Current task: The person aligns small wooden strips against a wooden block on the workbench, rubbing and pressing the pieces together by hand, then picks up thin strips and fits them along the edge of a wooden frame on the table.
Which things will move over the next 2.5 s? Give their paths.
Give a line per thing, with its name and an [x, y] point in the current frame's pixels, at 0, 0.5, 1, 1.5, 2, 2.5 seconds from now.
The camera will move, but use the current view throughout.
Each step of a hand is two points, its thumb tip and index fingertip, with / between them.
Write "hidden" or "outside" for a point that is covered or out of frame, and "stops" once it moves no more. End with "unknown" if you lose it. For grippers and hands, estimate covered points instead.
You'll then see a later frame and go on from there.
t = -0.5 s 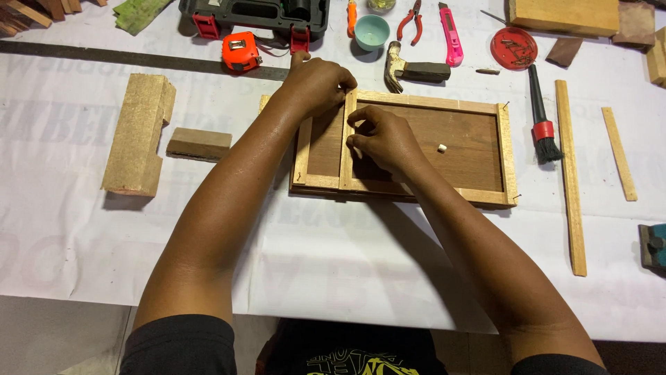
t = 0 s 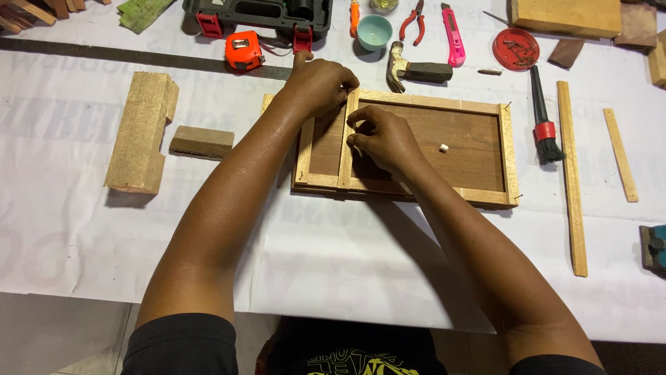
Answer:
left hand: [344, 94]/[353, 88] [344, 95]/[352, 89] [341, 94]/[353, 83] [393, 101]/[398, 78] [470, 141]/[467, 124] [534, 82]/[535, 66]
right hand: [349, 140]/[350, 121] [348, 141]/[349, 123] [350, 138]/[351, 122] [405, 125]/[410, 109] [484, 140]/[492, 133] [550, 90]/[563, 77]

